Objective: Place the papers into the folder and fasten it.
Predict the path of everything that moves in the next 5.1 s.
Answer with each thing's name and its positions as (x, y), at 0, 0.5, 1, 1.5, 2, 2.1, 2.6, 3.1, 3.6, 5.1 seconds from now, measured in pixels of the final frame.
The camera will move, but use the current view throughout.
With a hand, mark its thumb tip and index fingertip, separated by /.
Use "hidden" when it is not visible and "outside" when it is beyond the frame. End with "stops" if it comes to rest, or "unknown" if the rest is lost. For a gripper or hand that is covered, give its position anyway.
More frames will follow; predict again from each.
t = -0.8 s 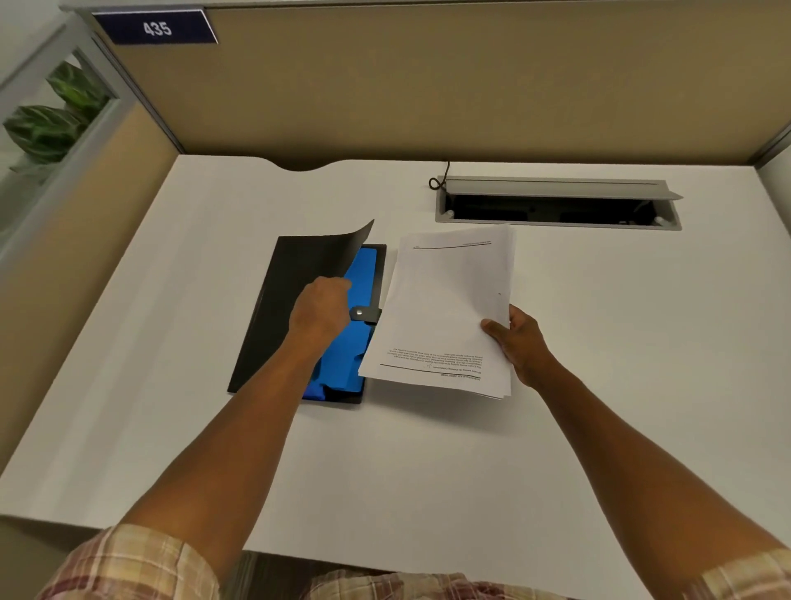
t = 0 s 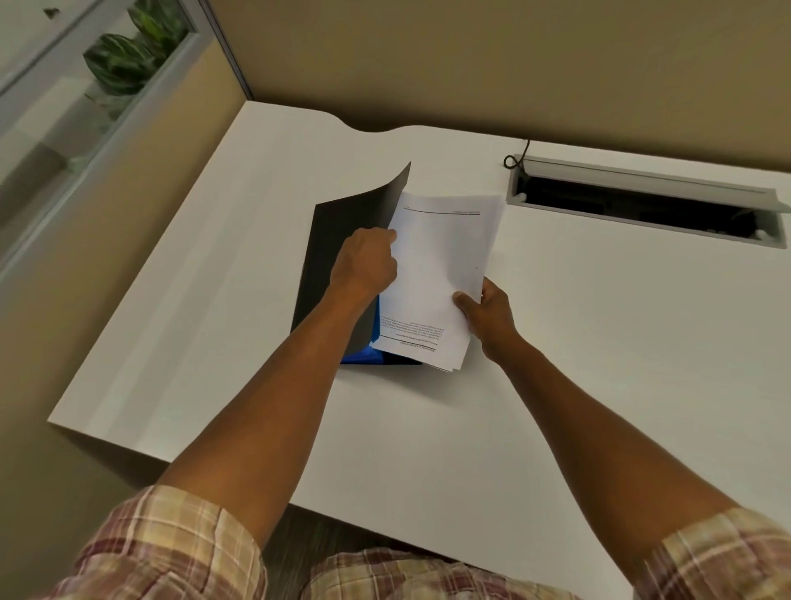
black folder with blue dividers: (352, 282) (371, 286) (383, 291) (380, 288) (380, 290) (378, 289) (381, 288) (380, 289) (380, 289) (394, 275)
stack of white printed papers: (435, 278) (419, 279) (407, 333) (418, 309) (422, 305) (422, 305) hidden hidden hidden hidden
left hand: (388, 255)/(384, 229) (409, 267)/(411, 238) (424, 280)/(425, 256) (422, 278)/(419, 247) (422, 280)/(422, 252) (422, 280)/(423, 252) (414, 316)/(410, 280) (412, 319)/(411, 280) (412, 321)/(412, 282) (337, 268)/(329, 263)
right hand: (458, 296)/(458, 279) (429, 288)/(431, 279) (420, 288)/(413, 294) (426, 281)/(427, 293) (436, 311)/(441, 296) (442, 307)/(449, 298) (444, 300)/(449, 282) (432, 310)/(424, 294) (426, 310)/(426, 293) (451, 297)/(469, 289)

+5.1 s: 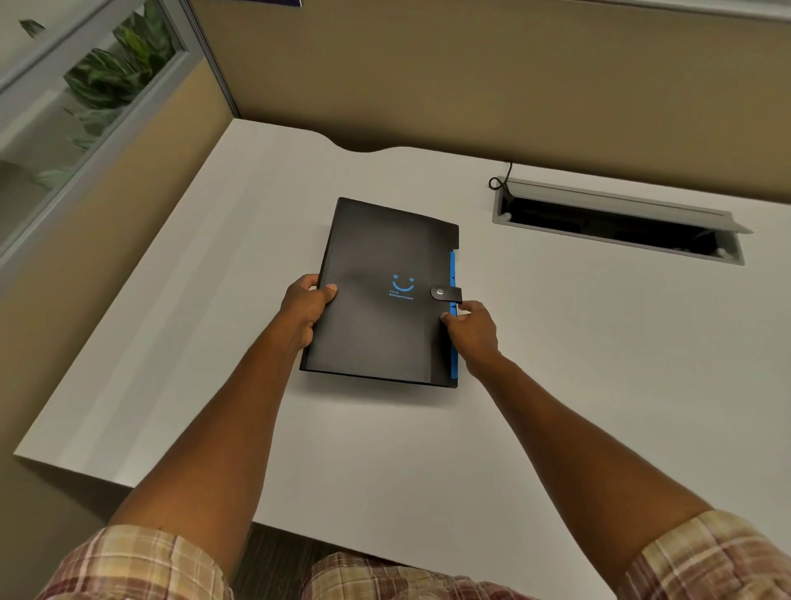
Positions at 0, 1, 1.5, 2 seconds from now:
black folder with blue dividers: (388, 292) (421, 221) stops
left hand: (333, 286)/(323, 281) (376, 213)/(366, 213) (426, 242)/(418, 216) (423, 246)/(417, 220)
right hand: (445, 314)/(461, 305) (468, 244)/(478, 231) (439, 250)/(459, 223) (437, 255)/(456, 231)

